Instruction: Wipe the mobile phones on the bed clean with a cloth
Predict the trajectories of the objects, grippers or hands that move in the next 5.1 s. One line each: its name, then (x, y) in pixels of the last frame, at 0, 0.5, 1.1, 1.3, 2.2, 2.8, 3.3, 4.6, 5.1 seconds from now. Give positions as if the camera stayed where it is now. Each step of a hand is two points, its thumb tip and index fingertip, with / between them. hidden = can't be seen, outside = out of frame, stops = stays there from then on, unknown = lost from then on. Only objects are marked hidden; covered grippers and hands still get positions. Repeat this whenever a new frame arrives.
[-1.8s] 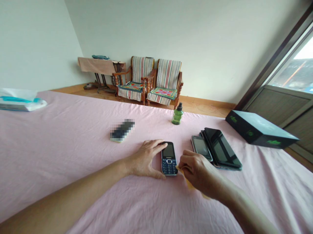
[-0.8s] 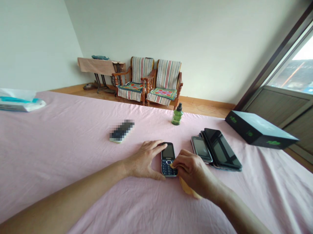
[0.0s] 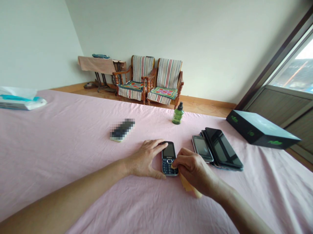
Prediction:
yellow-orange cleaning cloth: (187, 185) (190, 192) (185, 188) (187, 193) (184, 184) (179, 187) (181, 187) (166, 164) (167, 164)
right hand: (183, 167)/(173, 172) (185, 174)/(178, 183) (181, 169)/(170, 172) (181, 175)/(172, 182) (177, 164)/(172, 170) (173, 166)/(166, 173) (175, 167)/(167, 172) (174, 165)/(163, 168) (173, 165)/(165, 169)

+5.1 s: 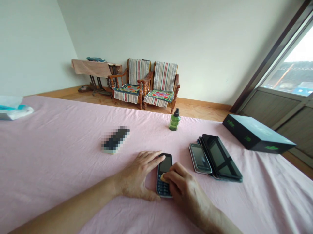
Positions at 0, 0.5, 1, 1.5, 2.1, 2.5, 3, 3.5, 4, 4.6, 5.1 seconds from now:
yellow-orange cleaning cloth: (163, 178) (163, 177) (162, 177) (163, 177) (163, 177) (161, 181) (163, 177) (163, 178) (163, 179) (161, 178) (162, 187)
right hand: (170, 180)/(162, 185) (170, 178)/(161, 182) (169, 179)/(161, 184) (169, 180)/(161, 183) (170, 180)/(161, 182) (171, 184)/(159, 187) (170, 179)/(161, 181) (171, 181)/(162, 179) (171, 184)/(161, 181) (169, 181)/(158, 185) (170, 192)/(160, 197)

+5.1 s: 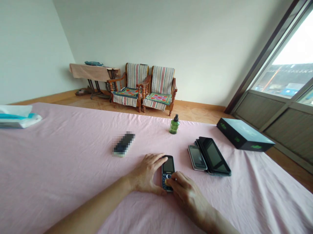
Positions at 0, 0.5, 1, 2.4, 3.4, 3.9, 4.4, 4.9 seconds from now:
yellow-orange cleaning cloth: (167, 183) (170, 172) (165, 188) (163, 169) (160, 183) (162, 158) (163, 186) (166, 185)
left hand: (167, 196)/(169, 160) (167, 197)/(169, 160) (167, 195)/(170, 160) (166, 195)/(170, 160) (166, 196)/(167, 153) (166, 195)/(163, 147) stops
right hand: (174, 186)/(167, 190) (174, 171)/(168, 174) (171, 187)/(163, 193) (167, 173)/(161, 175) (167, 183)/(158, 188) (166, 160)/(159, 159) (170, 191)/(161, 197) (167, 159)/(161, 159)

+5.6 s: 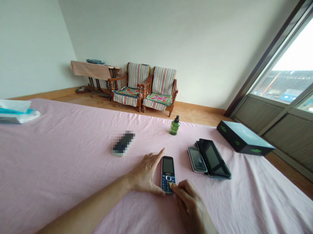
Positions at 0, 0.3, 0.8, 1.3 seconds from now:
yellow-orange cleaning cloth: (171, 185) (169, 185) (161, 187) (170, 181)
right hand: (177, 192)/(167, 188) (176, 189)/(166, 184) (167, 194)/(158, 196) (177, 188)/(167, 183)

